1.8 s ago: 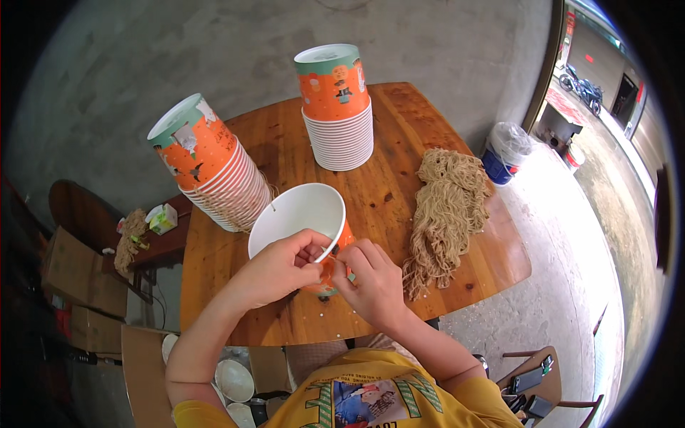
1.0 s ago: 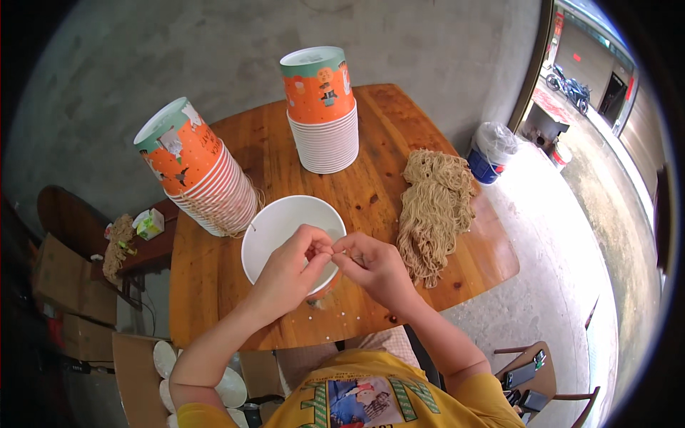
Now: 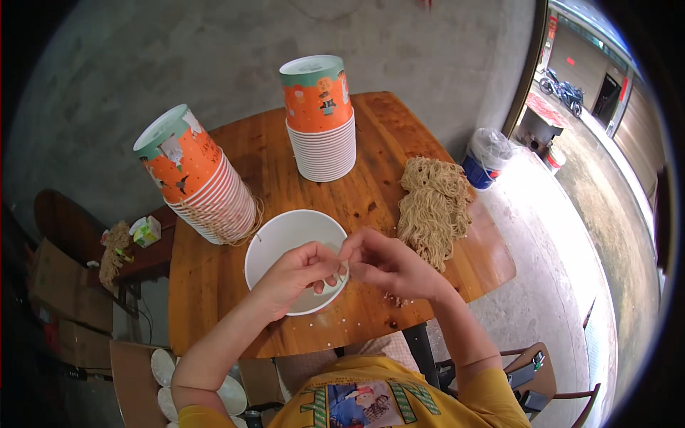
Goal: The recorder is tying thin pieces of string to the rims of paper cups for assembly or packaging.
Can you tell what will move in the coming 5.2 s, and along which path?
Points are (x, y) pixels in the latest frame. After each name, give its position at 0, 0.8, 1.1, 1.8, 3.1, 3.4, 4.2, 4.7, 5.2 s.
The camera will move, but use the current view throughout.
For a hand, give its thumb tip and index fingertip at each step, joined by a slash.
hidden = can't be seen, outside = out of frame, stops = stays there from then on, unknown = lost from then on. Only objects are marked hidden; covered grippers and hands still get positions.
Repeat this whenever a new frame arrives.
left hand: (335, 264)/(337, 265) (346, 267)/(350, 275) (343, 267)/(349, 272) (336, 271)/(339, 261) (338, 273)/(333, 269) (339, 274)/(335, 260) (342, 272)/(335, 242) (346, 271)/(336, 243) (340, 272)/(344, 257)
right hand: (355, 265)/(347, 256) (363, 272)/(364, 260) (356, 280)/(360, 272) (355, 283)/(352, 271) (349, 274)/(359, 270) (350, 275)/(359, 272) (353, 268)/(358, 262) (363, 275)/(355, 270) (355, 274)/(359, 270)

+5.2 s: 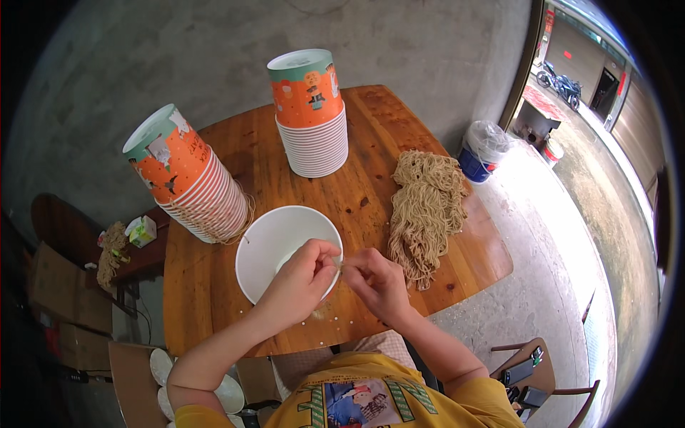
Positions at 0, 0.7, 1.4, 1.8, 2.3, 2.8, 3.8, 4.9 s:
orange and green paper cup: (287, 253) (285, 243) (324, 239) (330, 240) (329, 241) (318, 234) (117, 119) (158, 146)
thin piece of twine: (340, 263) (331, 283) (325, 301) (330, 299) (313, 297) (277, 265) (188, 91) (185, 160)
left hand: (331, 269)/(335, 255) (319, 270)/(326, 263) (313, 302)/(321, 296) (318, 295)/(325, 294) (309, 288)/(312, 295) (279, 273)/(278, 264) (124, 147)/(65, 117) (135, 141)/(117, 114)
right hand: (347, 271)/(351, 267) (338, 291)/(337, 289) (332, 323)/(330, 316) (333, 327)/(329, 320) (326, 332)/(319, 327) (370, 278)/(359, 246) (204, 88)/(200, 92) (181, 156)/(174, 145)

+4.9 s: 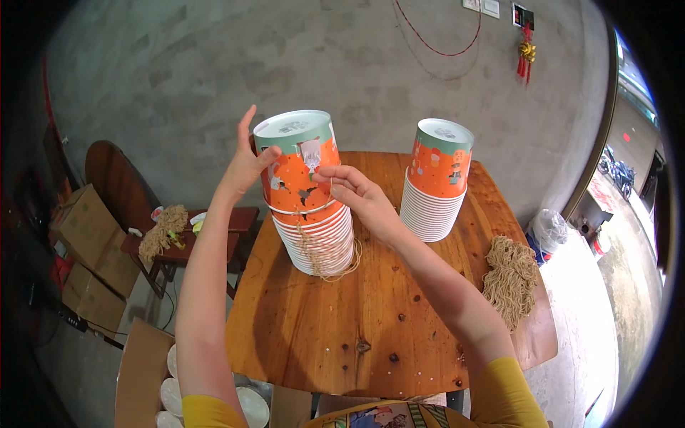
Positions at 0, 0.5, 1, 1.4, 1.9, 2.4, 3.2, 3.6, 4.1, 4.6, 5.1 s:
orange and green paper cup: (441, 157) (441, 157) (444, 155) (471, 107) (467, 239) (428, 281) (411, 298) stops
thin piece of twine: (331, 190) (355, 195) hidden hidden hidden hidden hidden hidden hidden hidden hidden
thin piece of twine: hidden hidden hidden hidden hidden hidden hidden hidden (482, 323) (465, 329) (434, 356)
left hand: (283, 149)/(251, 107) (276, 162)/(254, 125) (302, 219)/(287, 189) (405, 201)/(398, 182) (435, 250)/(436, 229) (416, 323)/(424, 311) (409, 336)/(412, 326) (411, 343)/(418, 332) (459, 364)/(458, 352) (444, 367)/(444, 361) (417, 366)/(415, 374)
right hand: (334, 186)/(322, 171) (386, 187)/(382, 170) (454, 143)/(455, 132) (504, 123)/(508, 108) (490, 291)/(495, 284) (468, 306)/(453, 303) (453, 336)/(454, 330) (512, 300)/(514, 302) (467, 346)/(466, 348) (451, 352)/(450, 354) (453, 349)/(459, 340)

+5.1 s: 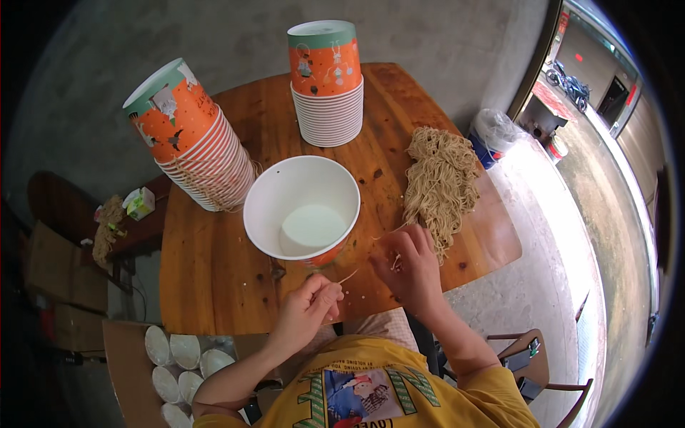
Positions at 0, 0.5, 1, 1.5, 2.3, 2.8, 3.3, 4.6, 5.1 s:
thin piece of twine: (354, 272) (332, 281) (340, 264) (335, 253) (337, 253) (330, 224) (342, 222) (346, 240) (356, 228)
left hand: (334, 287)/(338, 296) (324, 280)/(324, 298) (318, 269)/(309, 262) (315, 262)/(313, 254) (326, 242)/(325, 244) (323, 228)/(324, 219) (334, 232)/(339, 228) (350, 222)/(354, 228) (347, 235)/(351, 222)
right hand: (376, 260)/(380, 247) (336, 293)/(337, 286) (337, 274)/(346, 273) (336, 260)/(345, 256) (336, 254)/(345, 250) (333, 237)/(337, 234) (351, 224)/(348, 223) (358, 241)/(365, 234) (372, 230)/(378, 212)

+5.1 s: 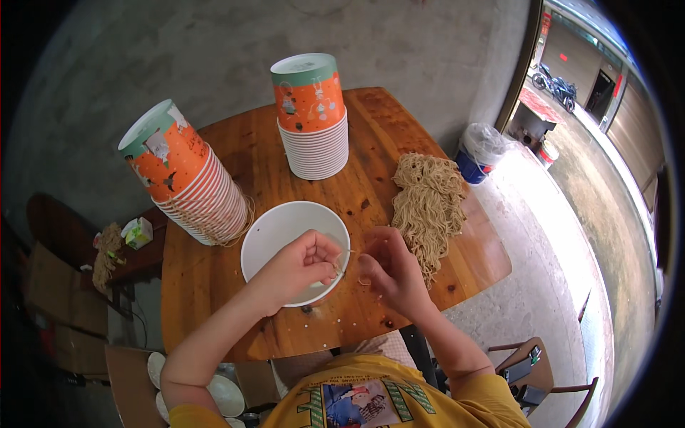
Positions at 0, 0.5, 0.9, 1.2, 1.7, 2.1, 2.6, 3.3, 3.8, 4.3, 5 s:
orange and green paper cup: (294, 248) (294, 248) (294, 248) (294, 248) (294, 248) (294, 248) (294, 248) (301, 243) (298, 239) (300, 248) (319, 231)
thin piece of twine: (342, 262) (352, 259) (345, 269) (345, 275) (350, 266) (353, 262) (346, 268) (343, 282) (334, 285) (337, 305) (311, 309)
left hand: (334, 269)/(338, 256) (335, 270)/(343, 247) (332, 271)/(332, 267) (331, 270)/(331, 265) (336, 271)/(334, 259) (339, 270)/(334, 245) (341, 276)/(341, 247) (339, 267)/(336, 265) (332, 268)/(331, 263) (331, 305)/(343, 301) (302, 272)/(311, 275)
right hand: (357, 263)/(362, 245) (348, 270)/(356, 264) (347, 275)/(354, 268) (349, 277)/(351, 270) (347, 276)/(354, 269) (356, 269)/(362, 261) (352, 270)/(355, 264) (347, 287)/(351, 287) (334, 295)/(336, 295) (341, 334)/(342, 330) (324, 341)/(329, 339)

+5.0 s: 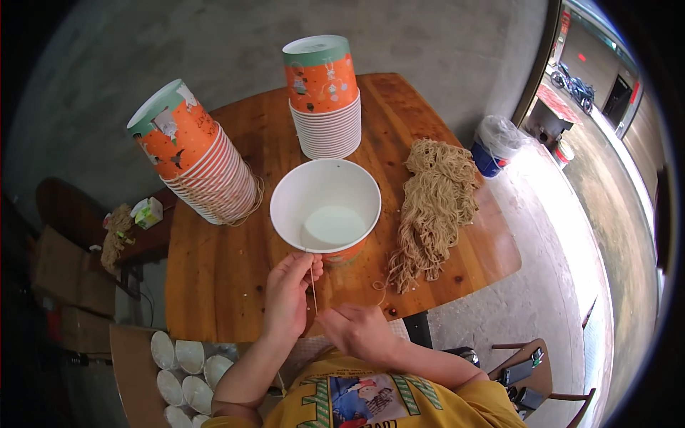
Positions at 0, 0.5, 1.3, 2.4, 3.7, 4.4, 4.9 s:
orange and green paper cup: (325, 211) (324, 210) (285, 245) (285, 245) (285, 245) (286, 243) (285, 239)
thin piece of twine: (314, 291) (311, 289) (312, 237) (337, 236) stops
left hand: (307, 253)/(316, 256) (305, 251)/(311, 255) (294, 243)/(282, 248) (329, 315)/(326, 309) (320, 311)/(306, 301) (308, 294)/(304, 278) (311, 276)/(314, 273)
right hand: (325, 325)/(330, 323) (320, 319)/(325, 315) (414, 270)/(392, 298) (361, 281)/(359, 260) (335, 307)/(336, 301) (331, 287)/(338, 285) (326, 284)/(333, 282)

